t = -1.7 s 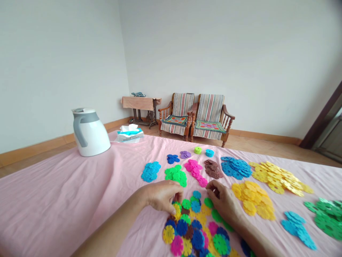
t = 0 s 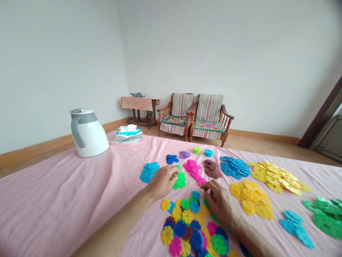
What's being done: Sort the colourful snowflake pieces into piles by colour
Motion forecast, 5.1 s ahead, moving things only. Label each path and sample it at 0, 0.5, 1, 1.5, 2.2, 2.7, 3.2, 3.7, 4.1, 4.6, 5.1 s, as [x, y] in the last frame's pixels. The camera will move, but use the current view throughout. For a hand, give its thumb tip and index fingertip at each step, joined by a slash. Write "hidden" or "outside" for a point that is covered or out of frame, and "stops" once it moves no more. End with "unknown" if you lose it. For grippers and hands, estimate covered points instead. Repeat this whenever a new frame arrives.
small light blue snowflake piece: [196, 195] [197, 192] [189, 185] [148, 161] hidden hidden hidden hidden hidden hidden hidden
small light blue snowflake piece: [194, 207] [194, 207] [194, 207] [194, 207] [195, 206] [183, 184] [145, 162] hidden hidden hidden hidden
small light blue snowflake piece: [172, 206] [172, 206] [172, 206] [172, 206] [172, 206] [172, 206] [172, 206] [172, 206] [173, 205] [175, 192] hidden
left hand: [175, 178]/[180, 178] [186, 193]/[189, 195] [184, 183]/[184, 186] [146, 161]/[146, 164] [195, 212]/[199, 203] [180, 180]/[180, 181] [145, 159]/[145, 160] [170, 211]/[173, 200] [171, 214]/[173, 204] [174, 190]/[176, 188] [154, 163]/[157, 163]

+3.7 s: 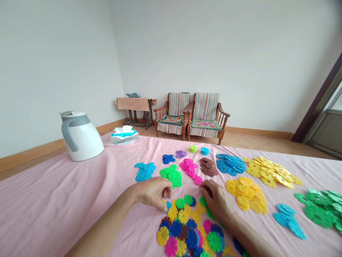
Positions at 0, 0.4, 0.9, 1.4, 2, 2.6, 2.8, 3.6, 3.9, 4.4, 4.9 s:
small light blue snowflake piece: [169, 205] [169, 205] [171, 192] hidden hidden hidden hidden hidden hidden hidden hidden
small green snowflake piece: hidden hidden hidden hidden hidden hidden hidden hidden [194, 205] [194, 209] [182, 186]
left hand: [166, 211]/[169, 201] [167, 214]/[169, 204] [170, 190]/[172, 188] [149, 164]/[152, 164] outside/[218, 235] [218, 249]/[217, 228] outside/[229, 247] [198, 244]/[203, 203] [198, 214]/[198, 189] [196, 220]/[200, 202] [183, 192]/[183, 183]
right hand: [204, 189]/[201, 192] [204, 189]/[201, 192] [204, 189]/[201, 192] [204, 189]/[201, 192] [207, 177]/[205, 182] [215, 180]/[210, 185] [216, 186]/[211, 192] [208, 246]/[202, 205] [203, 216]/[197, 193] [214, 195]/[210, 194] [213, 197]/[209, 196]

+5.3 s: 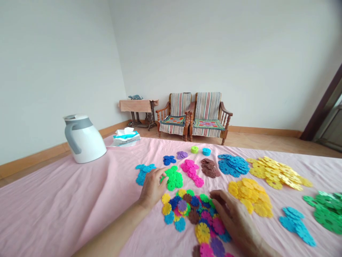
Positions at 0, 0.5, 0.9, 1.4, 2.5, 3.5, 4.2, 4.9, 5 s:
small dark blue snowflake piece: [173, 203] [173, 203] [173, 204] [173, 205] [174, 203] [173, 158] hidden hidden hidden
small dark blue snowflake piece: [177, 199] [177, 199] [177, 199] [177, 199] [177, 199] [177, 199] [180, 203] [183, 208] [184, 208]
left hand: [166, 177]/[170, 170] [175, 210]/[175, 201] [172, 210]/[173, 204] [172, 204]/[172, 203] [172, 199]/[173, 200] [171, 164]/[173, 163] [180, 216]/[183, 205] [180, 212]/[184, 208] [182, 212]/[187, 210]

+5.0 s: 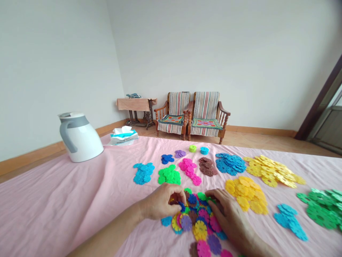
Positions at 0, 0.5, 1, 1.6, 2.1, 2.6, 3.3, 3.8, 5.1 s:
small dark blue snowflake piece: [182, 206] [167, 163] hidden hidden hidden hidden hidden hidden hidden
small dark blue snowflake piece: hidden [192, 199] [192, 199] [192, 199] [195, 194] [168, 161] [163, 152] hidden hidden
left hand: [179, 210]/[184, 208] [166, 164]/[166, 163] [163, 156]/[164, 154] [197, 205]/[200, 205] [199, 195]/[204, 199] [169, 163]/[171, 161] [163, 151]/[163, 152] [168, 155]/[169, 154] [209, 216]/[208, 205]
right hand: [209, 201]/[205, 200] [209, 201]/[206, 200] [209, 201]/[205, 199] [210, 196]/[207, 199] [211, 197]/[207, 198] [211, 199]/[206, 200] [211, 200]/[206, 200] [211, 199]/[207, 199] [218, 198]/[210, 197]

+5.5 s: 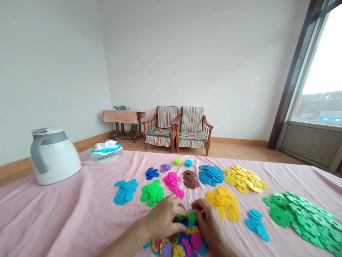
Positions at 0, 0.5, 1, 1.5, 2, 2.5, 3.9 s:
small dark blue snowflake piece: [184, 222] [181, 213] [178, 204] [176, 204] [175, 200] [147, 170] hidden
left hand: [189, 236]/[189, 223] [190, 223]/[189, 227] [179, 200]/[178, 205] [177, 198]/[177, 204] [174, 197]/[176, 199] [145, 168]/[145, 170] [200, 256]/[198, 242]
right hand: [198, 211]/[192, 211] [198, 212]/[192, 211] [198, 211]/[192, 211] [198, 211]/[192, 212] [198, 211]/[192, 212] [196, 210]/[192, 212] [208, 232]/[202, 226]

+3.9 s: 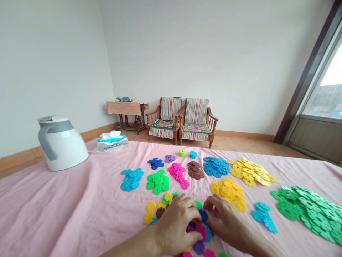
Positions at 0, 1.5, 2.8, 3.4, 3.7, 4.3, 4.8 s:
small dark blue snowflake piece: hidden [194, 207] [172, 175] [154, 160] [156, 160] hidden hidden
left hand: [206, 243]/[204, 229] [190, 207]/[191, 210] [169, 176]/[169, 177] [152, 160]/[152, 159] [153, 162]/[155, 161] [168, 201]/[174, 207] [169, 202]/[177, 203]
right hand: [213, 220]/[207, 215] [204, 212]/[200, 208] [201, 208]/[200, 209] stops

